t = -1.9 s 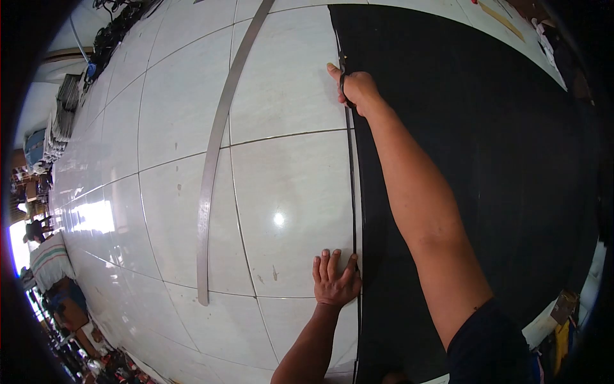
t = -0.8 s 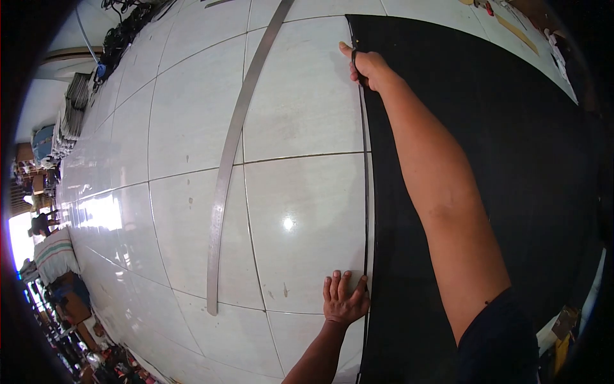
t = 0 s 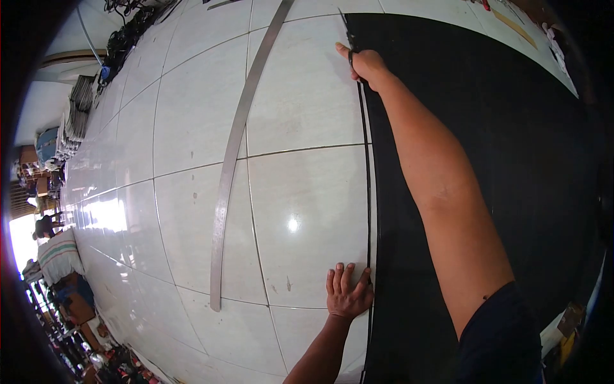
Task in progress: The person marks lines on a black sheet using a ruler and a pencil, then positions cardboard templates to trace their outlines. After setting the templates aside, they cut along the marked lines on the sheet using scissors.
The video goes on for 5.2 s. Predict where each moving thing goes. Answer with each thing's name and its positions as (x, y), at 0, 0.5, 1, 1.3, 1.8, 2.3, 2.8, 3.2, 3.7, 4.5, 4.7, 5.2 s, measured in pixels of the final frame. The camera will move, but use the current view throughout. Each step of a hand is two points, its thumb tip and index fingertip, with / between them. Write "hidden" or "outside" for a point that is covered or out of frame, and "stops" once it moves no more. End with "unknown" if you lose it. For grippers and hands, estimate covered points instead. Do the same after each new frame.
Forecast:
large black-handled scissors: (350, 46) (397, 133) (441, 328) (444, 326) outside outside hidden outside (478, 371) outside outside outside
thin black offcut strip: (368, 211) (370, 219) (352, 242) (314, 238) (172, 376) (198, 368) stops
left hand: (367, 287)/(368, 272) (366, 283)/(366, 273) (360, 280)/(358, 274) (331, 306)/(329, 300) outside outside outside outside outside (458, 381)/(463, 378) (460, 382)/(464, 378) (463, 380)/(466, 378)
right hand: (334, 48)/(352, 71) (382, 163)/(388, 173) (420, 341)/(437, 340) (423, 343)/(439, 340) outside outside outside outside (470, 381)/(472, 377) outside outside outside

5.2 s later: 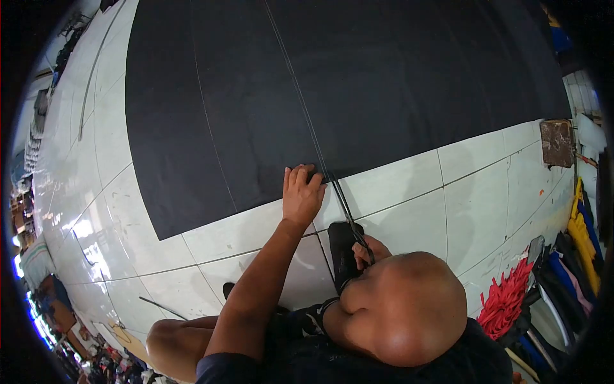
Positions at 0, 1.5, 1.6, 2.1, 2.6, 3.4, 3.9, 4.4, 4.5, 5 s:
large black-handled scissors: (349, 218) (341, 208) (341, 207) (340, 208) (335, 195) (327, 169) (320, 147) (313, 126) (312, 120) (302, 94)
left hand: (323, 187)/(320, 176) (324, 185)/(323, 182) (323, 185)/(323, 182) (323, 186)/(323, 183) (323, 187)/(323, 183) (321, 194)/(324, 184) (323, 202)/(322, 185) (322, 204)/(323, 183) stops
right hand: (355, 309)/(343, 301) (345, 311)/(339, 313) (345, 298)/(337, 302) (331, 244)/(339, 240) (330, 221)/(340, 231) (320, 192)/(332, 206) (311, 169)/(327, 185) (303, 146)/(321, 162) (301, 140)/(320, 157) (292, 109)/(310, 127)

